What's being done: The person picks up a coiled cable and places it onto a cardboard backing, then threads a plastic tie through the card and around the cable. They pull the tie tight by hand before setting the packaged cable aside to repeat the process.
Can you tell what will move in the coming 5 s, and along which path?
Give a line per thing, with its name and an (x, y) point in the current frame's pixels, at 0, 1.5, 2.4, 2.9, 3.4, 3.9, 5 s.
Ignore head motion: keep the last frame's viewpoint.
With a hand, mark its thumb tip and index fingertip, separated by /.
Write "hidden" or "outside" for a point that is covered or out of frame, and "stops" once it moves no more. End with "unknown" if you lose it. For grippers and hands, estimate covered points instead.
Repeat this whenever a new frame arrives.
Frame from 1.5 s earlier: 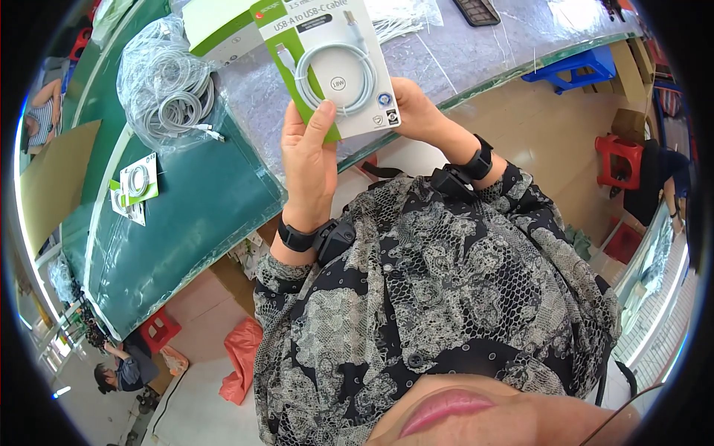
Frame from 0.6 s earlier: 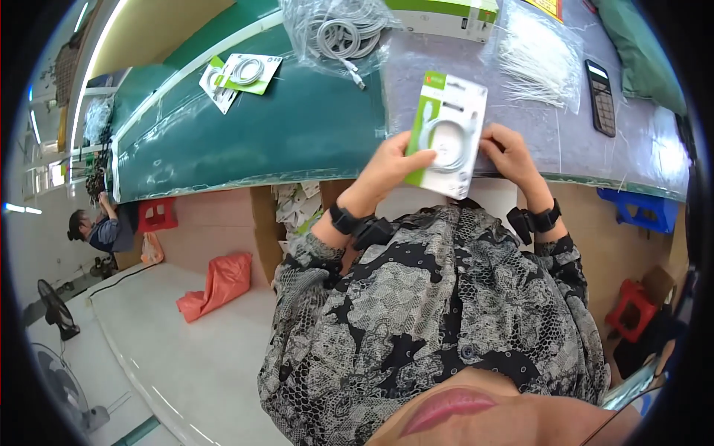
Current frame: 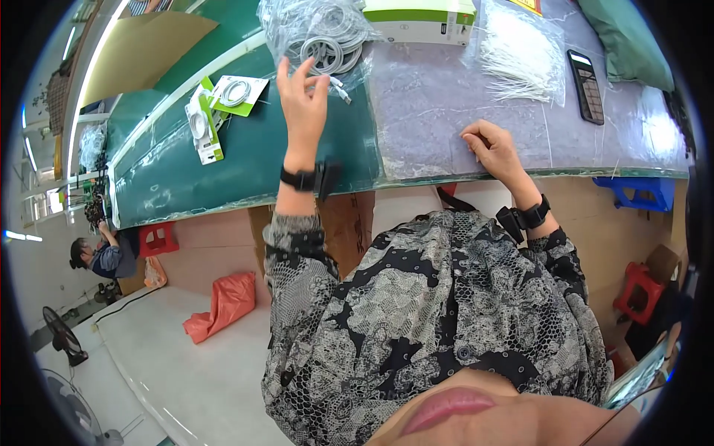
coiled white USB cable: (321, 55) (431, 99) (438, 98) (445, 104) (446, 107) (447, 107) (461, 123)
left hand: (322, 76)/(315, 65) (395, 111)/(417, 99) (400, 107)/(419, 103) (407, 109)/(431, 106) (411, 115)/(432, 113) unknown
right hand: (468, 135)/(466, 135) (456, 112)/(445, 92) (481, 118)/(463, 86) (477, 105)/(469, 96) (475, 113)/(471, 102) (479, 118)/(472, 108) (489, 134)/(482, 125)

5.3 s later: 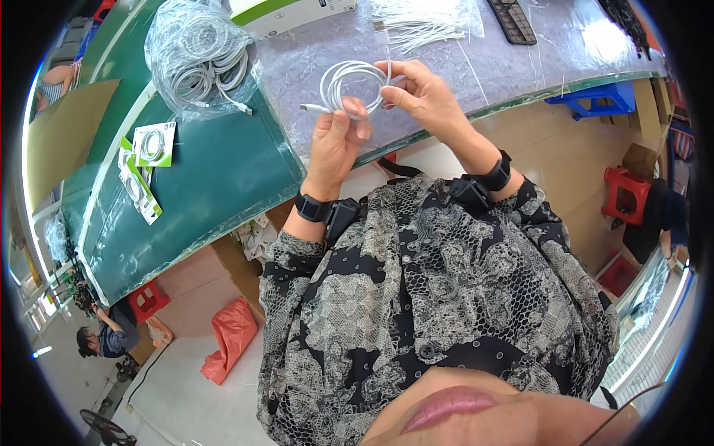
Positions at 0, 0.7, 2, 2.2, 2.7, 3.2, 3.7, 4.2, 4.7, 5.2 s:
coiled white USB cable: (354, 89) (369, 92) (392, 83) (399, 90) (389, 86) (393, 96) (392, 106) (404, 105) (402, 119) (403, 113)
left hand: (334, 111)/(354, 109) (344, 105)/(362, 114) (334, 88)/(353, 93) (353, 96)/(369, 106) (312, 82)/(330, 87) (366, 99)/(379, 102) (362, 103)/(381, 111) (362, 102)/(378, 98) (374, 120)/(382, 110) (376, 113)/(384, 100)
right hand: (387, 88)/(377, 68) (394, 78)/(374, 76) (423, 64)/(396, 67) (421, 71)/(396, 65) (415, 70)/(395, 64) (413, 76)/(391, 69) (414, 84)/(394, 78) (417, 80)/(395, 77) (416, 96)/(395, 96) (418, 90)/(395, 90)

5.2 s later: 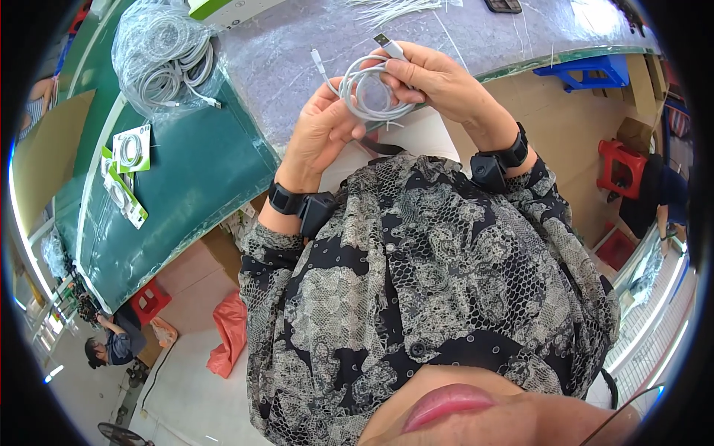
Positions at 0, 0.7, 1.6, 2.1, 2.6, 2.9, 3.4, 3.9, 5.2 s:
coiled white USB cable: (376, 90) (376, 85) (376, 120) (371, 87) (382, 117) (402, 192) (365, 97) (375, 82) (341, 28)
left hand: (347, 92)/(356, 78) (340, 95)/(347, 91) (350, 107)/(360, 108) (354, 89)/(359, 81) (369, 121)/(375, 124) (379, 194)/(380, 208) (339, 101)/(361, 102) (356, 73)/(364, 85) (331, 43)/(334, 32)
right hand: (389, 64)/(365, 66) (385, 58)/(365, 61) (380, 101)/(363, 101) (382, 65)/(365, 52) (393, 105)/(366, 99) (418, 180)/(390, 182) (397, 79)/(377, 92) (383, 60)/(356, 49) (366, 31)/(352, 28)

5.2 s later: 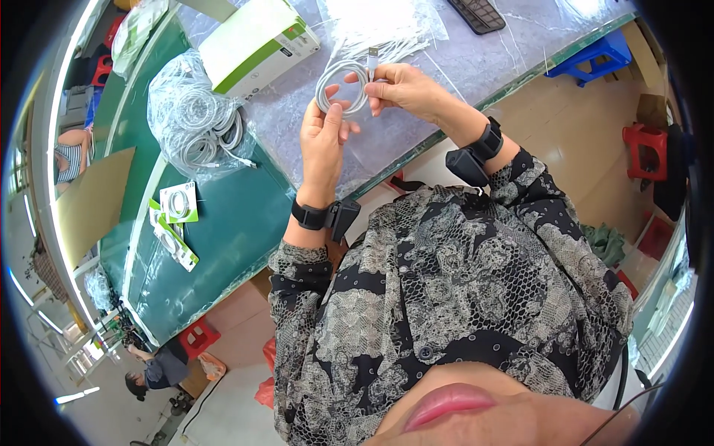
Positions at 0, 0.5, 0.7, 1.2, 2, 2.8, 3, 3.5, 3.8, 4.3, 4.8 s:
coiled white USB cable: (343, 88) (342, 84) (333, 84) (337, 83) (362, 82) (353, 88) (360, 99) (355, 58) (329, 62) (329, 35) (315, 74)
green and white backing card: hidden hidden hidden hidden hidden hidden hidden (247, 32) (270, 39) (308, 49) (317, 68)
left hand: (337, 104)/(338, 92) (340, 104)/(339, 89) (331, 105)/(331, 93) (338, 108)/(336, 96) (332, 111)/(331, 104) (342, 107)/(345, 98) (347, 113)/(354, 103) (247, 65)/(228, 54) (253, 53)/(241, 47) (314, 113)/(317, 70) (316, 91)/(316, 78)
right hand: (364, 88)/(353, 86) (369, 81)/(357, 74) (367, 83)/(361, 75) (363, 94)/(364, 87) (374, 92)/(364, 89) (368, 102)/(360, 96) (382, 91)/(368, 86) (378, 67)/(362, 62) (353, 67)/(340, 63) (349, 55)/(338, 50) (358, 81)/(363, 57)

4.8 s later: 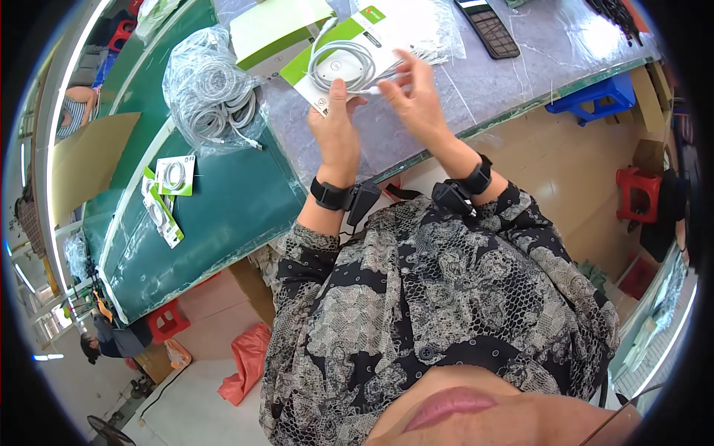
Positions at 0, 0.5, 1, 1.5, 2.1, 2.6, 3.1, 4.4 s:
coiled white USB cable: (341, 67) (354, 77) (358, 83) (361, 88) (355, 95) (286, 122) (296, 125) (299, 76)
green and white backing card: (344, 62) (352, 72) (354, 83) (364, 86) (362, 97) (307, 118) (316, 122) (326, 54)
white plastic zip tie: hidden hidden hidden hidden hidden hidden (416, 82) (347, 94)
left hand: (339, 82)/(340, 71) (352, 99)/(352, 81) (351, 99)/(351, 83) (350, 99)/(358, 81) (362, 107)/(361, 89) (291, 135)/(290, 120) (297, 135)/(297, 121) (291, 92)/(309, 76)
right hand: (380, 81)/(388, 61) (388, 102)/(374, 78) (382, 105)/(378, 82) (382, 103)/(380, 90) (386, 110)/(379, 99) (432, 62)/(431, 57) (426, 84)/(420, 77) (379, 95)/(374, 88)

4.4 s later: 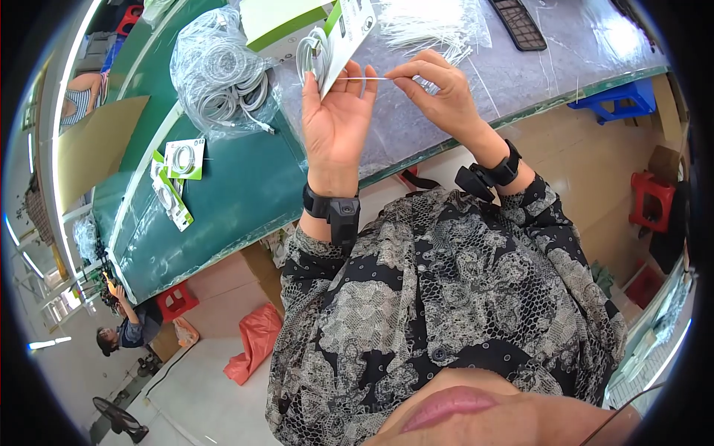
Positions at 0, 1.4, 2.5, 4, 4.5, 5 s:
coiled white USB cable: (314, 58) (345, 66) (378, 74) (537, 133) (403, 74) (376, 73)
green and white backing card: (344, 36) (376, 61) (378, 76) (456, 129) (382, 73) (363, 68)
white plastic zip tie: (366, 78) (369, 111) (400, 121) hidden (421, 89) (392, 87)
left hand: (305, 75)/(324, 58) (349, 87)/(357, 73) (380, 101)/(374, 80) (414, 127)/(425, 119) (403, 113)/(388, 90) (373, 101)/(345, 71)
right hand: (401, 81)/(395, 74) (406, 89)/(401, 76) (416, 110)/(404, 102) (440, 139)/(436, 124) (427, 114)/(425, 90) (422, 103)/(410, 87)

